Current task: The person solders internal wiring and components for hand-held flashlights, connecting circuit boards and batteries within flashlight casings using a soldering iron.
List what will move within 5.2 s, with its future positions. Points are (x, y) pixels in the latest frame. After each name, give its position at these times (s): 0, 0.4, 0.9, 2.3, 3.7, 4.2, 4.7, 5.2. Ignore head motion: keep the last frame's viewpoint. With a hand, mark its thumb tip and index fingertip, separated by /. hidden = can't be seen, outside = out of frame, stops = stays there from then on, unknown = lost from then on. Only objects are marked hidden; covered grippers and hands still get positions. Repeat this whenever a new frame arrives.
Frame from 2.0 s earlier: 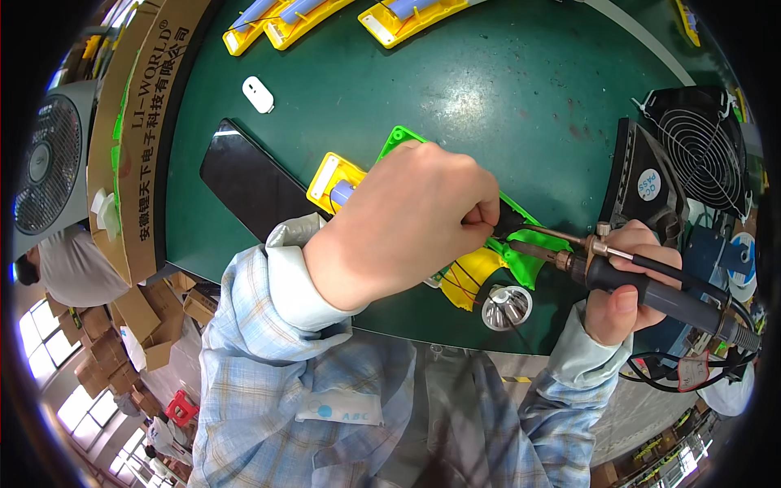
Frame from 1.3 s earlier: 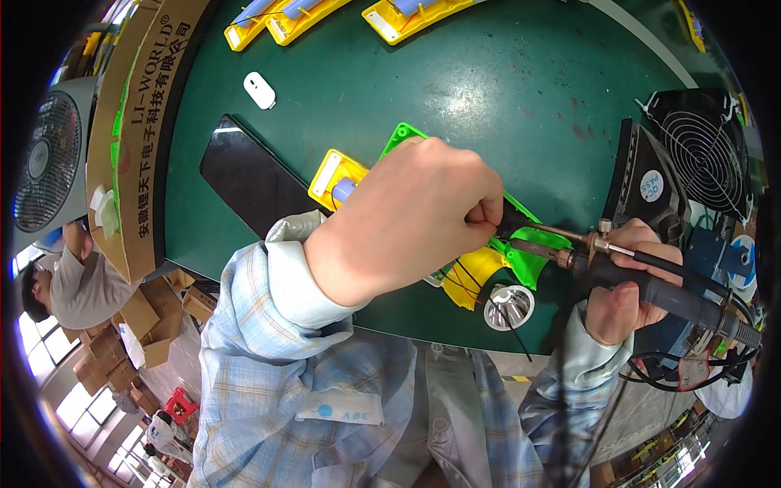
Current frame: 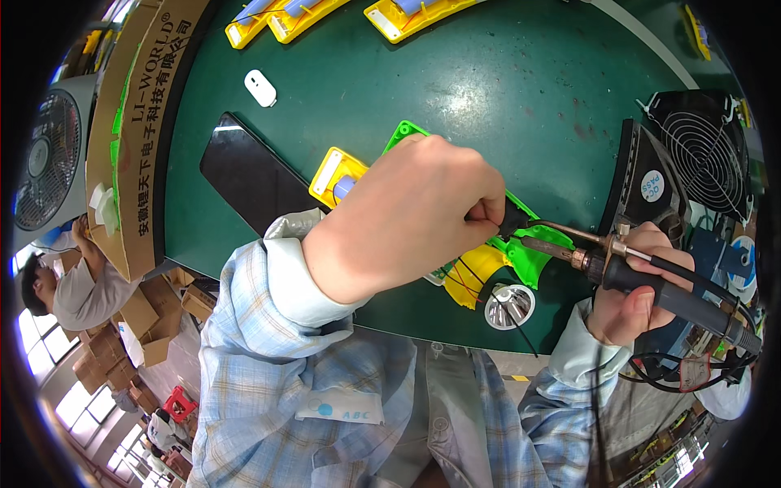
soldering iron with solder feeder: (626, 278) (625, 279) (633, 276) (630, 211) (547, 221) (528, 215) stops
left hand: (477, 221)/(483, 211) (480, 222)/(485, 214) (471, 310)/(494, 274) (377, 169)/(379, 164) (382, 179)/(379, 176) (368, 175)/(370, 177) stops
right hand: (639, 306)/(636, 262) (636, 308)/(636, 261) (647, 305)/(643, 260) (672, 227)/(646, 188) (552, 259)/(577, 201) (510, 255)/(552, 198) stops

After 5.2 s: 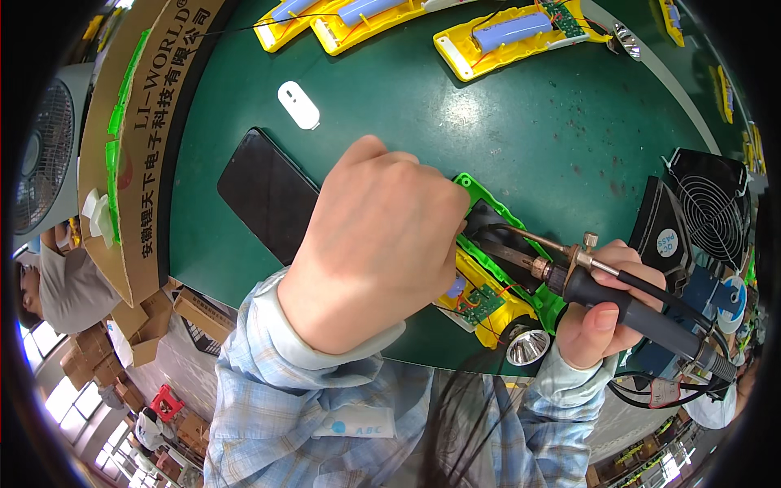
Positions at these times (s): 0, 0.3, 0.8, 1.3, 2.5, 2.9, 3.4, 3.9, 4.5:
soldering iron with solder feeder: (589, 292) (588, 291) (585, 291) (581, 288) (592, 279) (593, 280) (592, 277) (588, 276) (581, 283)
right hand: (577, 326)/(604, 269) (576, 328)/(603, 272) (580, 325)/(600, 273) (572, 322)/(602, 268) (598, 301)/(620, 255) (603, 303)/(620, 254) (614, 298)/(609, 260) (591, 293)/(616, 254) (574, 307)/(604, 264)

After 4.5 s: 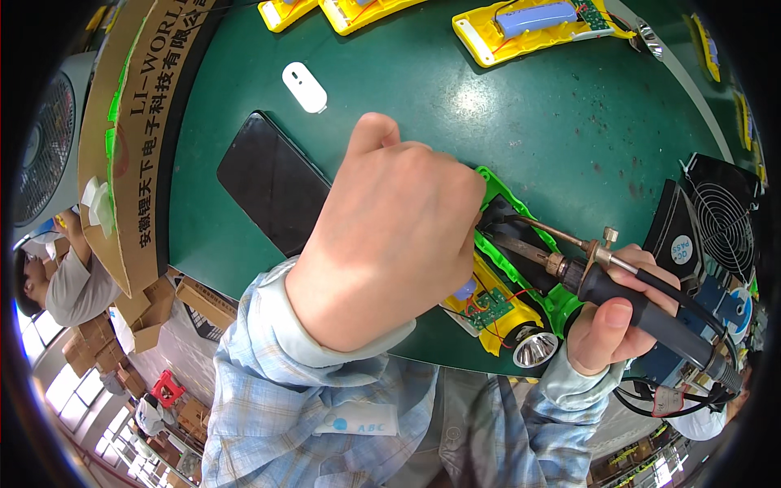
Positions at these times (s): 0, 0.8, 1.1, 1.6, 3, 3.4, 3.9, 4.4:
soldering iron with solder feeder: (602, 289) (595, 311) (597, 304) (595, 299) (598, 297) (619, 299) (605, 293) (604, 292)
right hand: (593, 316)/(625, 271) (572, 352)/(613, 295) (571, 343)/(619, 288) (575, 327)/(616, 283) (586, 327)/(620, 279) (640, 325)/(650, 279) (610, 325)/(629, 275) (597, 320)/(623, 275)

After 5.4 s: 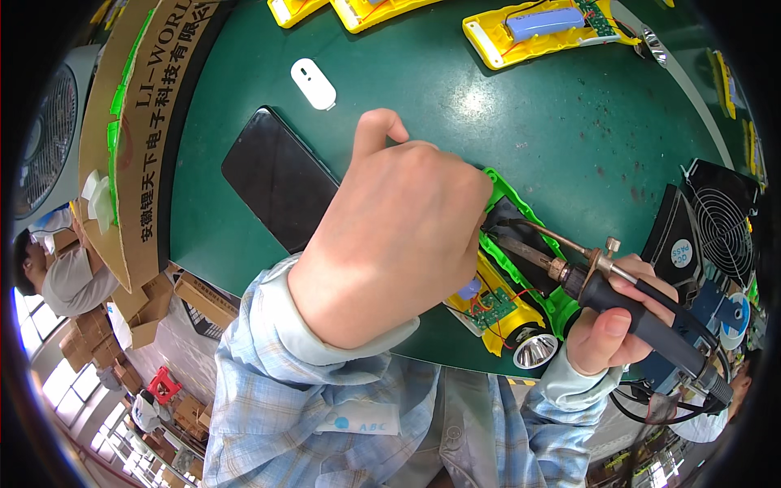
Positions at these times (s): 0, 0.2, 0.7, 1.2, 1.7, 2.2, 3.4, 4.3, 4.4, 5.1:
soldering iron with solder feeder: (600, 296) (625, 310) (666, 282) (685, 269) (696, 256) (692, 240) (662, 254) (667, 228) (675, 232) (691, 275)
green flashlight casing half: (526, 243) (526, 243) (526, 243) (526, 243) (554, 252) (560, 259) (670, 13) hidden hidden hidden
yellow flashlight casing with battery and circuit board: (478, 295) (478, 295) (478, 295) (478, 295) (478, 295) (478, 295) (660, 3) stops
yellow flashlight casing with battery and circuit board: (552, 28) (552, 28) (552, 28) (552, 28) (552, 28) (552, 28) (552, 28) (552, 28) (552, 28) (538, 146)
left hand: (446, 213)/(446, 219) (451, 212)/(450, 217) (465, 216)/(461, 217) (495, 200)/(493, 188) (552, 250)/(546, 217) (509, 286)/(541, 220) (643, 12)/outside unknown
right hand: (597, 328)/(625, 279) (627, 344)/(647, 292) (691, 304)/(680, 273) (711, 275)/(701, 255) (704, 249)/(695, 236) (703, 236)/(690, 223) (651, 236)/(649, 234) (672, 222)/(664, 218) (678, 224)/(672, 218) (697, 274)/(692, 256)

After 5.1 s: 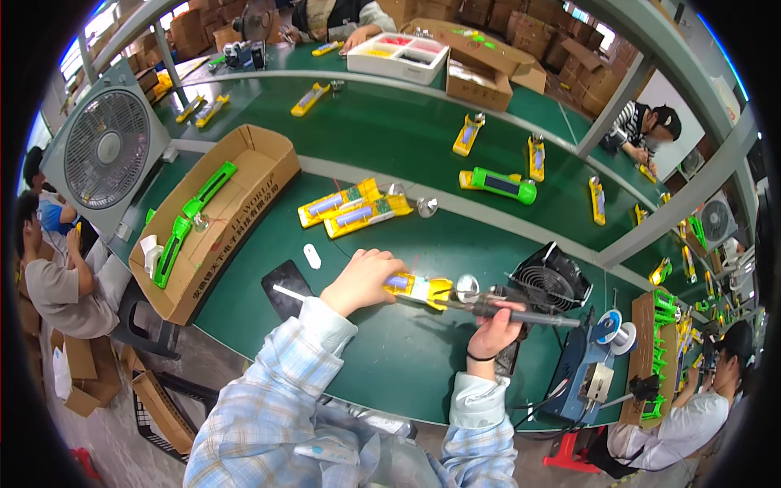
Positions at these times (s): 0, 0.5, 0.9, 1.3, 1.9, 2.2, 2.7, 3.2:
soldering iron with solder feeder: (506, 312) (506, 312) (504, 319) (497, 324) (499, 325) (488, 329) (470, 332) (470, 331)
yellow flashlight casing with battery and circuit board: (412, 288) (410, 315) (405, 324) stops
left hand: (394, 296)/(402, 268) (408, 309)/(408, 305) (405, 325)/(401, 321) (396, 328)/(394, 320) (399, 326)/(396, 320) (392, 322)/(392, 318) stops
right hand: (508, 308)/(504, 304) (519, 308)/(510, 304) (519, 316)/(510, 311) (510, 321)/(507, 312) (515, 322)/(506, 312) (498, 325)/(500, 320) (474, 333)/(487, 326) (474, 333)/(486, 326)

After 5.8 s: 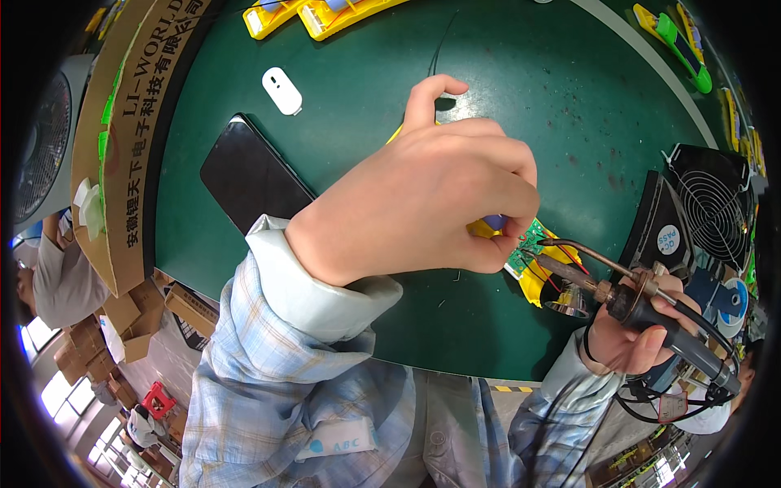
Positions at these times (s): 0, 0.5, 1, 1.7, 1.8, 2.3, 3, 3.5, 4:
soldering iron with solder feeder: (638, 311) (637, 302) (640, 299) (652, 316) (656, 313) (658, 314) (665, 324) (654, 314) (644, 307)
left hand: (479, 232)/(484, 235) (479, 231)/(483, 234) (478, 230)/(482, 232) (478, 234)/(483, 235) (481, 236)/(485, 234) (450, 71)/(413, 40) (500, 264)/(512, 245) (471, 254)/(488, 253) (476, 246)/(486, 248)
right hand: (653, 340)/(660, 301) (654, 326)/(658, 291) (662, 322)/(660, 286) (668, 340)/(668, 301) (671, 338)/(669, 302) (677, 338)/(674, 301) (684, 351)/(681, 315) (675, 339)/(675, 301) (666, 330)/(662, 292)

